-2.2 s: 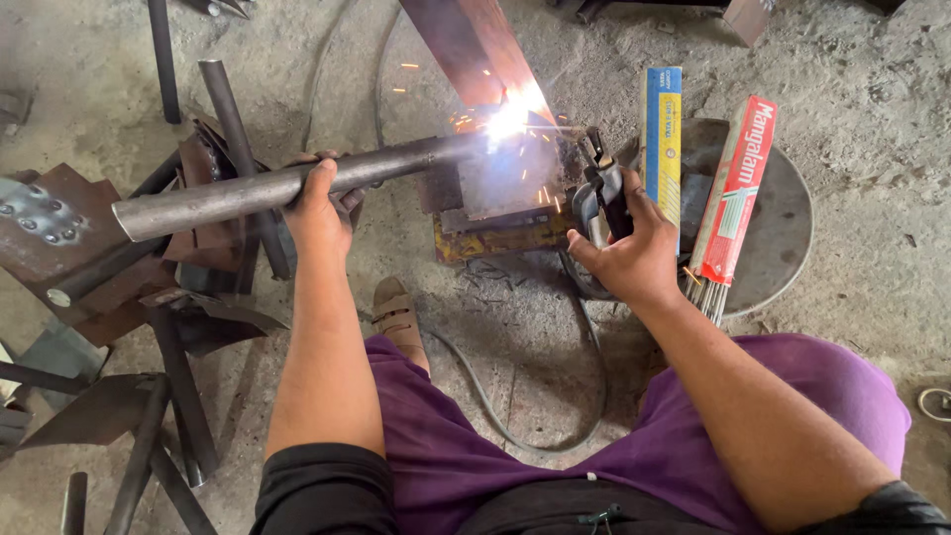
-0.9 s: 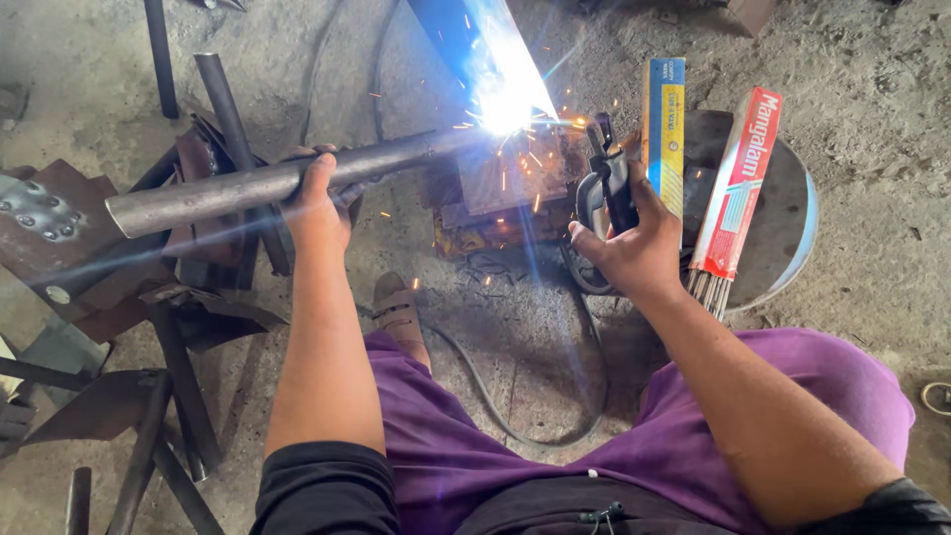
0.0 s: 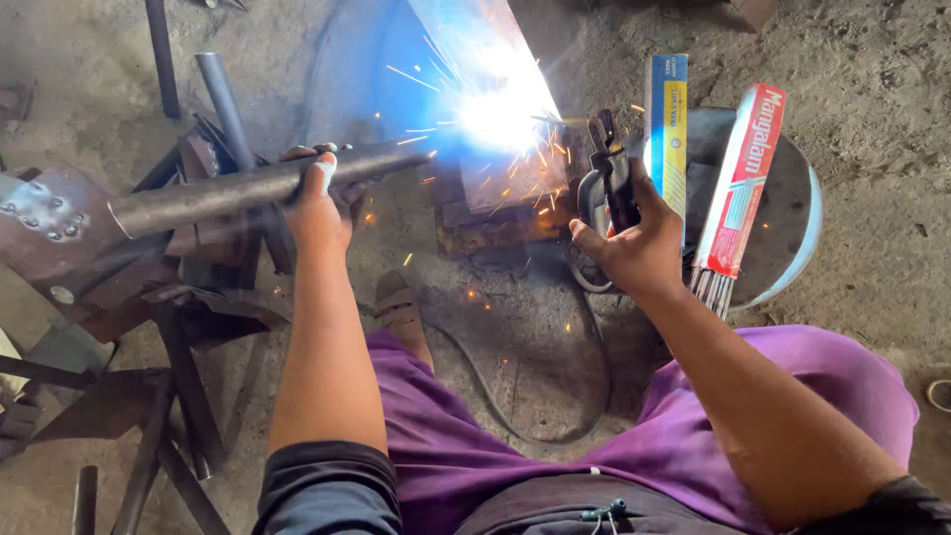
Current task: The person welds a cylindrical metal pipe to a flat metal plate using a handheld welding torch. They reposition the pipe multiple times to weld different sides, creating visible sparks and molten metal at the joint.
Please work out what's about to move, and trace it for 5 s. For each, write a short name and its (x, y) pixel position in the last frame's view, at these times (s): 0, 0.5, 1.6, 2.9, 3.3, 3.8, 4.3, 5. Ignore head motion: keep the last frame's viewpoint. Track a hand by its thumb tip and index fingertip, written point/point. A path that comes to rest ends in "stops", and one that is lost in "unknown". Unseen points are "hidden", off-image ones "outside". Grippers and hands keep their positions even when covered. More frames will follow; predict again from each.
metal pipe with attached plate (hoe): (352, 165) (349, 164) (369, 153) (375, 149) stops
black welding torch (electrode holder): (617, 177) (621, 172) (613, 162) (599, 167) (611, 162) stops
left hand: (329, 162)/(309, 154) (327, 160)/(309, 154) (374, 156)/(346, 139) (386, 141)/(359, 131) stops
right hand: (576, 225)/(614, 160) (577, 221)/(636, 156) (582, 212)/(633, 129) (573, 216)/(621, 139) stops

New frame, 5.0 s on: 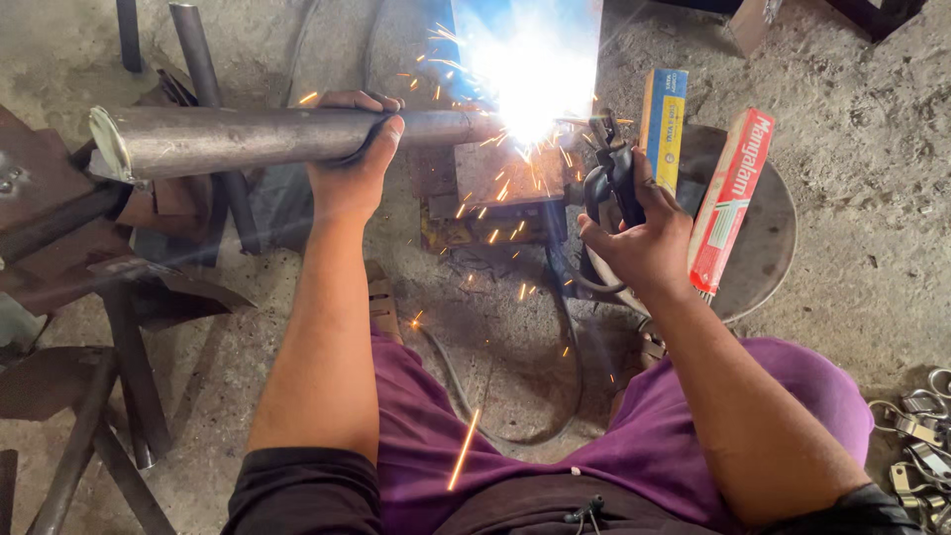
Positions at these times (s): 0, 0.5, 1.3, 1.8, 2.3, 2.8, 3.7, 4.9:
left hand: (396, 124)/(371, 110) (395, 122)/(369, 109) (395, 122)/(368, 106) (396, 120)/(370, 106) (393, 122)/(366, 105) (388, 120)/(366, 105) (368, 123)/(342, 104) (366, 123)/(339, 104)

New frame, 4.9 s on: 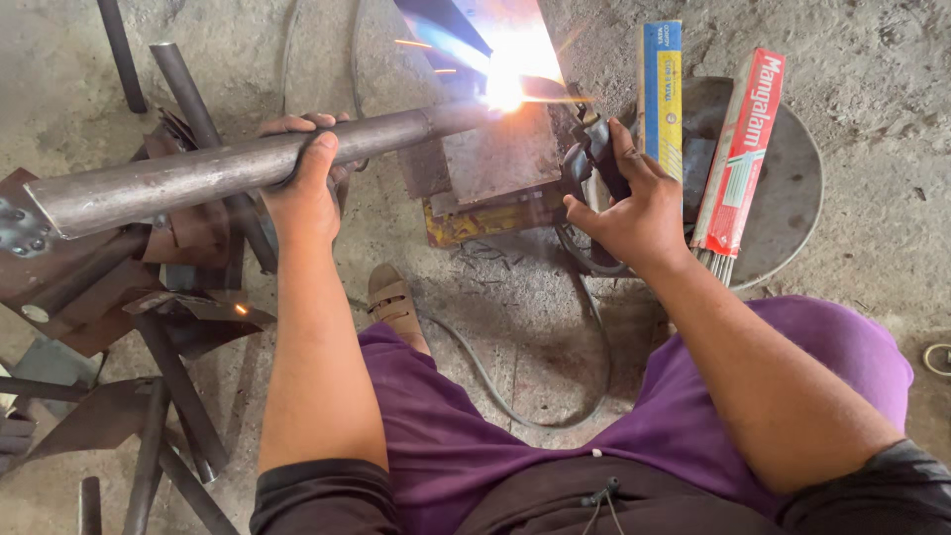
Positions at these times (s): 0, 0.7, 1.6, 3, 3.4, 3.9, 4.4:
metal pipe with attached plate (hoe): (348, 143) (382, 139) (346, 143) (346, 145) (341, 141) (339, 135) (332, 136)
black welding torch (electrode holder): (600, 149) (632, 146) (601, 145) (596, 146) (595, 148) (593, 144) (626, 136)
left hand: (331, 142)/(302, 128) (352, 139)/(324, 123) (324, 142)/(296, 127) (314, 150)/(286, 134) (311, 142)/(284, 128) (325, 126)/(296, 117) (347, 135)/(313, 116)
right hand: (570, 202)/(615, 116) (589, 200)/(637, 114) (570, 199)/(618, 114) (569, 200)/(616, 109) (568, 201)/(611, 115) (567, 198)/(602, 123) (578, 176)/(627, 132)

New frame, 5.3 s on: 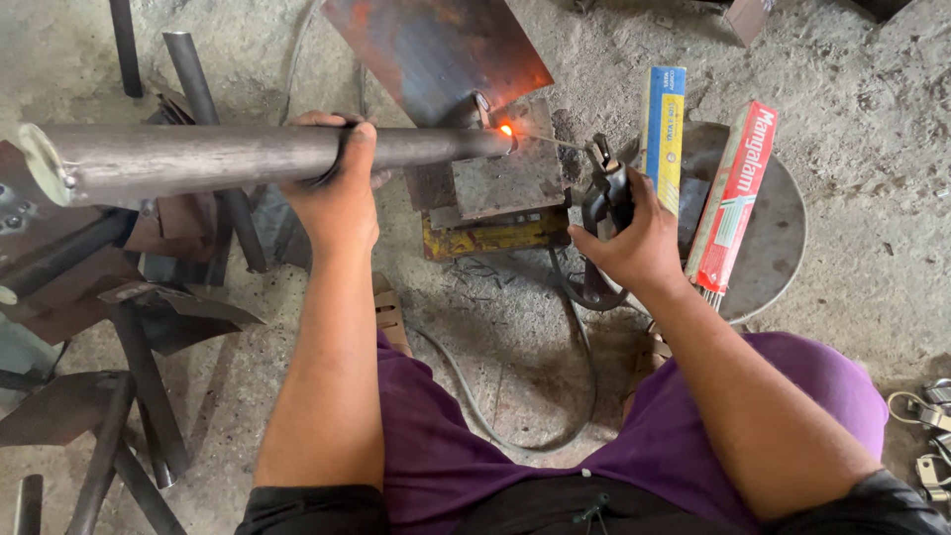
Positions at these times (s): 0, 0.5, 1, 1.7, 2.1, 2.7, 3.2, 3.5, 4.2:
metal pipe with attached plate (hoe): (360, 149) (321, 154) (314, 150) (309, 151) (313, 148) (302, 150) stops
black welding torch (electrode holder): (615, 193) (591, 193) (590, 191) (590, 185) (583, 197) (562, 226) (562, 226) (559, 230) (551, 232)
left hand: (368, 122)/(331, 115) (323, 131)/(299, 124) (305, 128)/(271, 125) (293, 131)/(264, 126) (292, 129)/(265, 127) (277, 128)/(249, 128) stops
right hand: (574, 229)/(634, 166) (556, 230)/(606, 167) (556, 232)/(605, 166) (554, 229)/(608, 164) (547, 235)/(592, 170) (556, 258)/(558, 206) (559, 261)/(561, 208) (561, 262)/(558, 211) (556, 260)/(550, 216)

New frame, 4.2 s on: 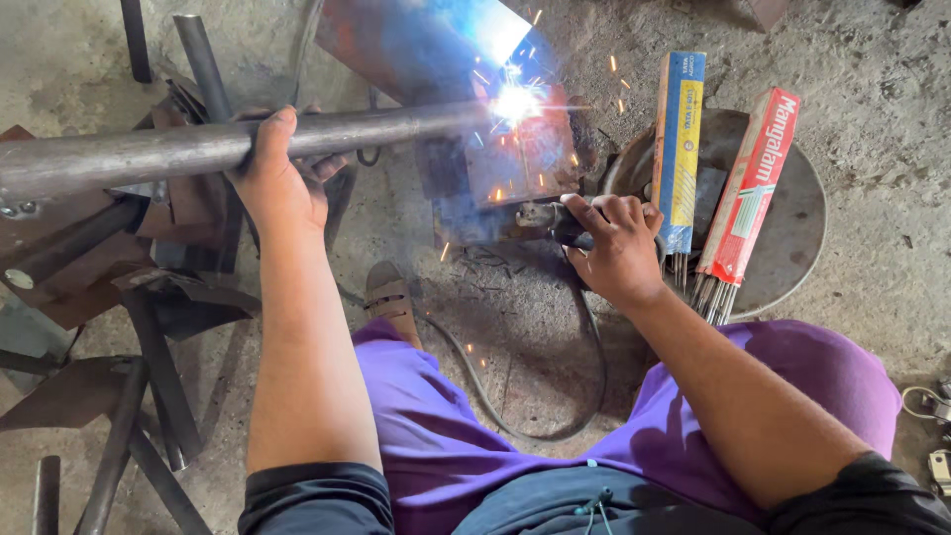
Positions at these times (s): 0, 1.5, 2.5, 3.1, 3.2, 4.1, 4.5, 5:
metal pipe with attached plate (hoe): (315, 135) (313, 135) (310, 134) (314, 134) (317, 136) (525, 249) (531, 264) (526, 268)
black welding torch (electrode holder): (566, 220) (562, 225) (561, 228) (563, 223) (576, 209) (689, 181) (638, 159) (576, 163)
left hand: (287, 114)/(259, 110) (282, 115)/(259, 114) (281, 116)/(258, 112) (284, 114)/(258, 111) (285, 115)/(265, 112) (553, 293)/(551, 284) (542, 333)/(564, 323) (540, 336)/(563, 330)
right hand: (571, 249)/(566, 204) (568, 254)/(559, 207) (564, 257)/(558, 209) (566, 252)/(565, 203) (568, 239)/(580, 193) (630, 235)/(701, 157) (605, 229)/(663, 115) (571, 217)/(591, 127)

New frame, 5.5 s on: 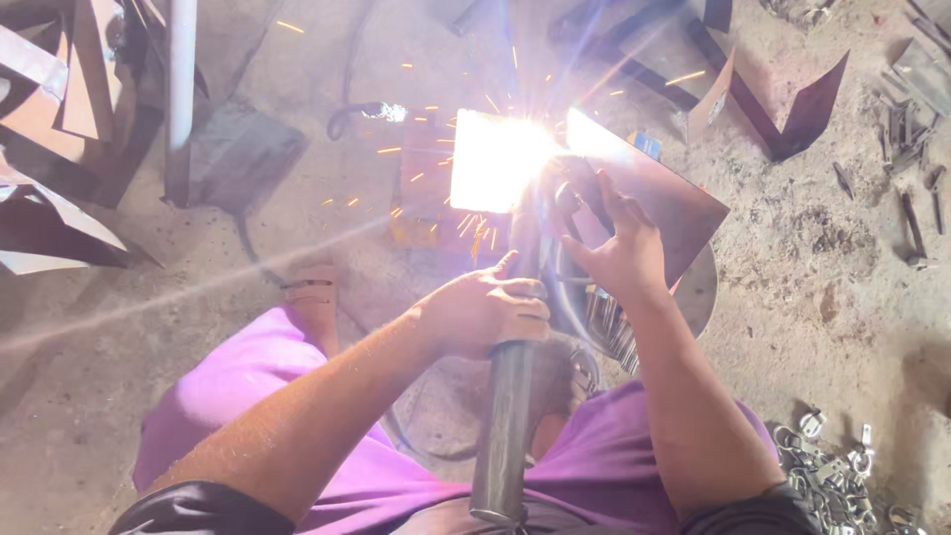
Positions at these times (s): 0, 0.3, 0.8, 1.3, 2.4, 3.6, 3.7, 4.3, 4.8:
metal pipe with attached plate (hoe): (520, 276) (519, 277) (519, 277) (523, 275) (519, 272) (521, 263) (521, 263) (513, 258) (508, 252)
black welding torch (electrode holder): (582, 196) (584, 187) (588, 186) (595, 187) (595, 188) (607, 185) (607, 184) (605, 188) (598, 199)
left hand: (512, 346)/(540, 338) (522, 345)/(543, 336) (516, 345)/(539, 335) (519, 341)/(537, 330) (520, 335)/(538, 321) (519, 325)/(535, 310) (513, 328)/(532, 310) (522, 311)/(529, 292) (522, 312)/(528, 280)
right hand: (564, 240)/(605, 169) (563, 236)/(605, 168) (570, 239)/(609, 165) (580, 236)/(615, 172) (575, 237)/(618, 172) (582, 236)/(631, 172) (582, 236)/(630, 172) (579, 237)/(628, 179) (559, 238)/(615, 190)

